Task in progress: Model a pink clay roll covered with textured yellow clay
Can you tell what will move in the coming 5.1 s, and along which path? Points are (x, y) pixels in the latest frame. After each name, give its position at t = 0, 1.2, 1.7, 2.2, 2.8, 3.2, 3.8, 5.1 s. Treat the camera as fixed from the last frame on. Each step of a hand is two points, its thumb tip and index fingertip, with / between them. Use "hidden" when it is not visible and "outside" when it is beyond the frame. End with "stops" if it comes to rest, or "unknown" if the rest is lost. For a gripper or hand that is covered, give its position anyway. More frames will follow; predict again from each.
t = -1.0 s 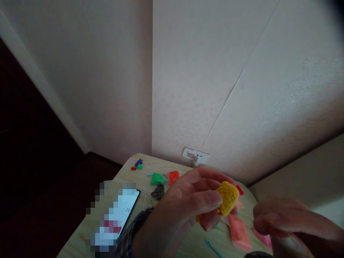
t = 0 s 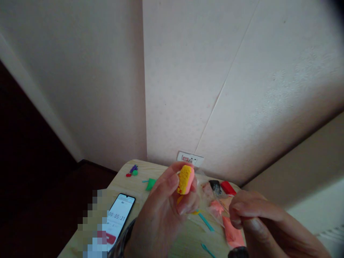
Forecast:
pink clay roll with textured yellow coating: (186, 179) (181, 178) (184, 183) (188, 185) (185, 204) (196, 213) (185, 201) (164, 172)
small lump of yellow clay: (194, 213) (192, 212) (189, 217) (195, 222) outside outside (197, 234) (196, 204)
left hand: (184, 173)/(191, 185) (177, 168)/(189, 178) (180, 175)/(188, 186) (185, 174)/(195, 185) (182, 190)/(200, 215) (192, 200)/(205, 225) (179, 193)/(194, 201) (161, 169)/(165, 164)

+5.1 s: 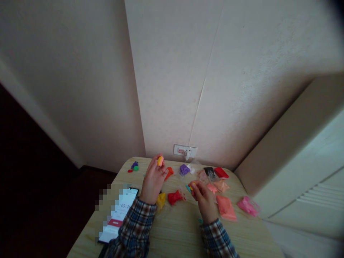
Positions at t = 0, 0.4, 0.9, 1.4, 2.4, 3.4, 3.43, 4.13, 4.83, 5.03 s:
pink clay roll with textured yellow coating: (160, 161) (178, 176) (175, 176) (177, 181) (176, 180) (180, 184) (181, 185) (182, 187) (185, 202) (187, 215)
left hand: (157, 158)/(161, 155) (178, 178)/(178, 171) (176, 178)/(175, 172) (177, 180)/(179, 176) (173, 177)/(178, 174) (180, 184)/(183, 180) (181, 185)/(184, 181) (183, 188)/(185, 182) (188, 205)/(190, 200) (191, 217)/(191, 214)

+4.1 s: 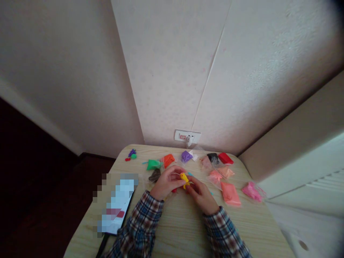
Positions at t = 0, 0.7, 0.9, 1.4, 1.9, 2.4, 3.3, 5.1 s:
pink clay roll with textured yellow coating: (184, 178) (188, 192) (190, 204) (187, 195) stops
small lump of yellow clay: (200, 175) (199, 174) (200, 174) (199, 174) (196, 176) (189, 179) (186, 178) (188, 181)
left hand: (185, 177)/(187, 171) (190, 194)/(192, 189) (193, 206)/(194, 201) (190, 198)/(190, 192) (189, 192)/(189, 186) (189, 183)/(189, 175) stops

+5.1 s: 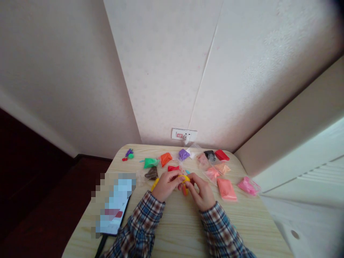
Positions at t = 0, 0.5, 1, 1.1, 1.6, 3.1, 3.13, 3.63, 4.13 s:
small lump of yellow clay: (186, 178) (185, 175) (183, 173) (183, 172) (181, 173) (182, 175) (182, 175) (171, 167) hidden
left hand: (187, 178)/(188, 175) (185, 176)/(187, 170) (184, 173)/(185, 168) (183, 173)/(184, 168) (186, 175)/(187, 171) (187, 178)/(188, 174) (187, 178)/(188, 174) (176, 167)/(177, 163) unknown

